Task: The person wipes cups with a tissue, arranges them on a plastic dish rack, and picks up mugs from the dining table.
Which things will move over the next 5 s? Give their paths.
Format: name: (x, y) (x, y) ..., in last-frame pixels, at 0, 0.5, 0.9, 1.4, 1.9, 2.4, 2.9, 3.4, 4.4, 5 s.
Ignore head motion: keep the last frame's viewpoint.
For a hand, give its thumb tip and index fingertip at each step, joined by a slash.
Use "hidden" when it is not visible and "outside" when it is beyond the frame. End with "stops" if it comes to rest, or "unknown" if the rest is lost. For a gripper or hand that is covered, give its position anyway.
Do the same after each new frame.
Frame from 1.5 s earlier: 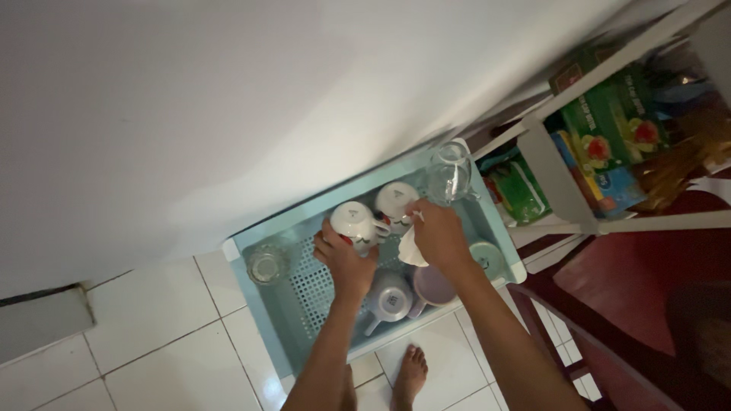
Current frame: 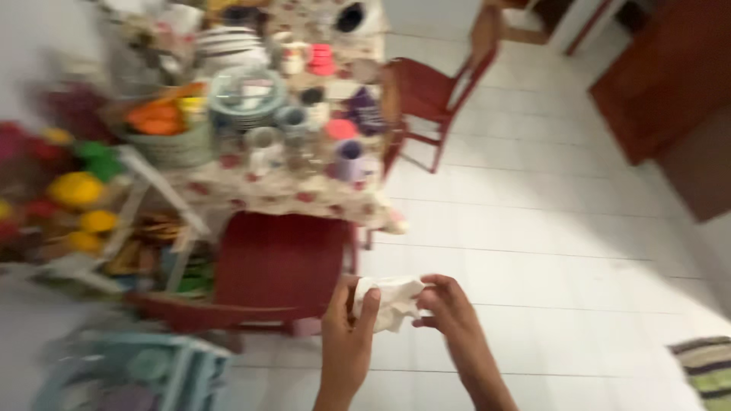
white tissue: (391, 301) (497, 215) (500, 122) (478, 28) (433, 21) (417, 22) outside outside (477, 90) (594, 246)
white rooster cup: hidden hidden outside outside outside (333, 25) outside outside (536, 68) (626, 247)
left hand: (374, 290)/(377, 290) (498, 174)/(491, 183) (510, 84)/(512, 81) (435, 16)/(432, 20) (335, 6)/(328, 2) (342, 38)/(322, 26) outside outside (561, 78)/(512, 97) (639, 296)/(586, 288)
right hand: (436, 288)/(423, 282) (515, 227)/(509, 223) (495, 123)/(499, 125) (478, 18)/(469, 26) (432, 12)/(428, 21) (416, 14)/(413, 21) outside outside (480, 85)/(474, 111) (600, 221)/(588, 266)

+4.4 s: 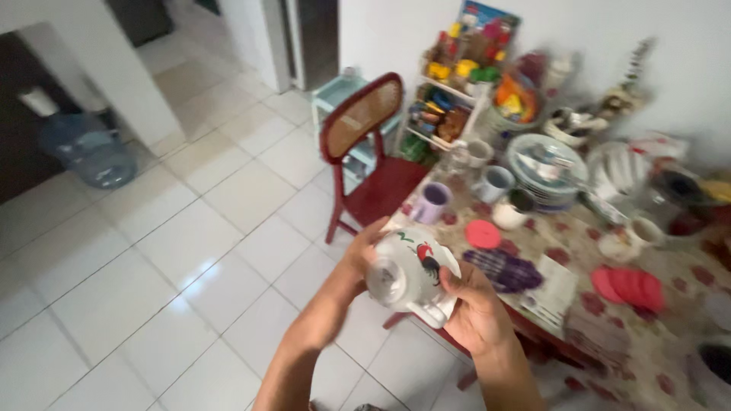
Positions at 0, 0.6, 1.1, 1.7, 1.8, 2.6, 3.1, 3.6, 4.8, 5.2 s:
white tissue: (449, 280) (221, 170) (218, 119) (239, 35) (237, 23) (289, 12) (350, 26) (359, 39) (357, 44) (355, 45)
white rooster cup: hidden hidden (366, 93) (366, 93) (366, 93) (366, 93) (366, 93) (354, 82) (345, 63) (345, 61)
white rooster cup: (409, 272) (251, 222) (232, 158) (251, 126) (250, 117) (317, 102) (366, 96) (377, 105) (377, 118) (377, 123)
left hand: (363, 251)/(385, 225) (173, 188)/(209, 193) (155, 121)/(190, 111) (198, 59)/(215, 54) (202, 46)/(218, 43) (293, 22)/(299, 32) (332, 64)/(332, 72) (347, 67)/(340, 54) stops
right hand: (447, 271)/(420, 262) (226, 181)/(217, 173) (214, 151)/(198, 133) (236, 30)/(244, 40) (233, 17)/(241, 32) (269, 9)/(302, 5) (337, 20)/(358, 25) (352, 42)/(370, 35) (348, 45)/(368, 41) (346, 47)/(367, 40)

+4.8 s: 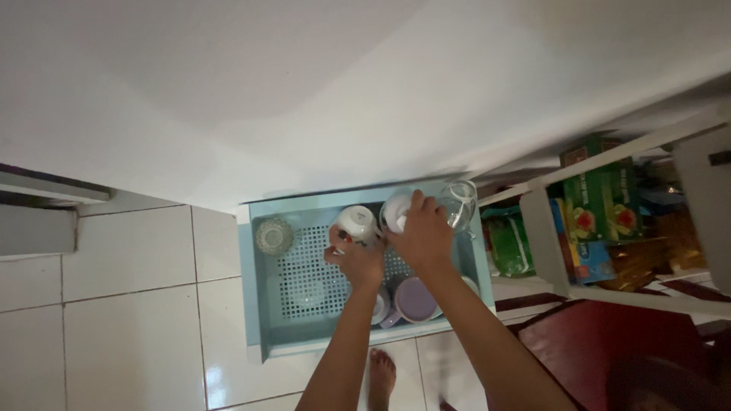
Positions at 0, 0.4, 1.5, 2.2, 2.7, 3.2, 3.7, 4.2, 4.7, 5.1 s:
white tissue: (401, 220) (400, 226) (450, 258) outside hidden hidden outside outside outside hidden
white rooster cup: (356, 227) (356, 225) (360, 220) outside stops
left hand: (381, 236)/(331, 227) (374, 238)/(332, 227) (382, 247)/(344, 231) outside unknown
right hand: (384, 233)/(419, 198) (386, 241)/(416, 199) (426, 257)/(452, 229) outside unknown

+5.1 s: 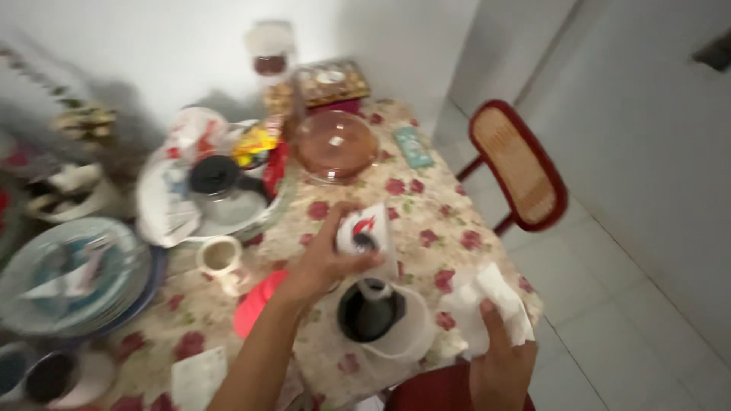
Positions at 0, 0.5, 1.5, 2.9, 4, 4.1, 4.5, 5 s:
white tissue: (488, 308) outside hidden hidden outside outside outside outside
white rooster cup: (365, 237) outside hidden hidden hidden outside outside outside
left hand: (374, 262)/(360, 214) outside/(140, 392) unknown
right hand: (483, 303)/(488, 291) outside unknown

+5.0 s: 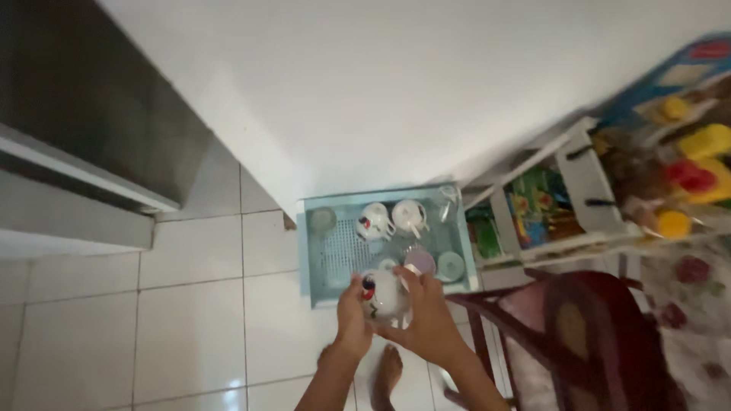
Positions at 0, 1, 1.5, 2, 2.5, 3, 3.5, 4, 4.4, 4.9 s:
white tissue: (411, 272) hidden hidden hidden hidden hidden (446, 303) outside outside outside
white rooster cup: (385, 296) (363, 222) (360, 222) (360, 217) (360, 218) (367, 222) (433, 229) stops
left hand: (355, 274)/(375, 275) (348, 224)/(346, 225) (344, 227)/(347, 227) (345, 222)/(347, 229) (346, 224)/(355, 229) (347, 226)/(355, 230) (422, 283)/(435, 278) outside outside outside
right hand: (381, 322)/(402, 267) (357, 235)/(364, 204) (358, 237)/(359, 203) (353, 229)/(363, 196) (356, 227)/(360, 193) (363, 229)/(381, 203) (465, 292)/(470, 277) outside outside outside

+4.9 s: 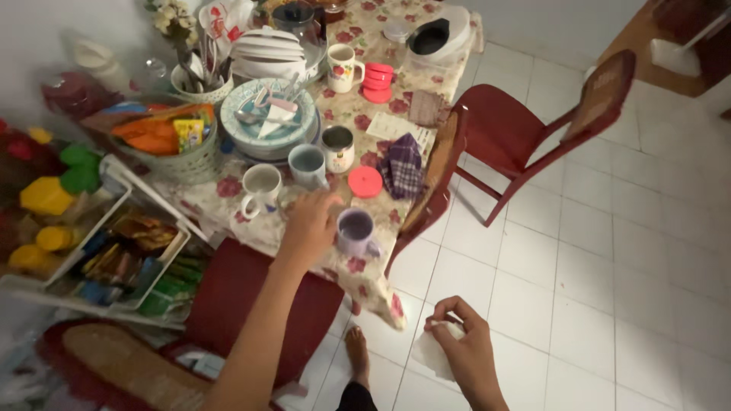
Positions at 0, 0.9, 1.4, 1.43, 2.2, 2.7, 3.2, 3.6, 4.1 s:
white tissue: (436, 348) (420, 212) (316, 355) (313, 376) outside outside outside outside outside
clear drinking glass: hidden (337, 171) (246, 393) outside outside outside outside outside outside
left hand: (334, 216)/(339, 204) (341, 200)/(330, 160) outside/(208, 399) outside outside outside outside outside outside
right hand: (434, 324)/(439, 323) (408, 192)/(403, 190) (269, 331)/(242, 345) (258, 354)/(238, 372) outside outside outside outside outside

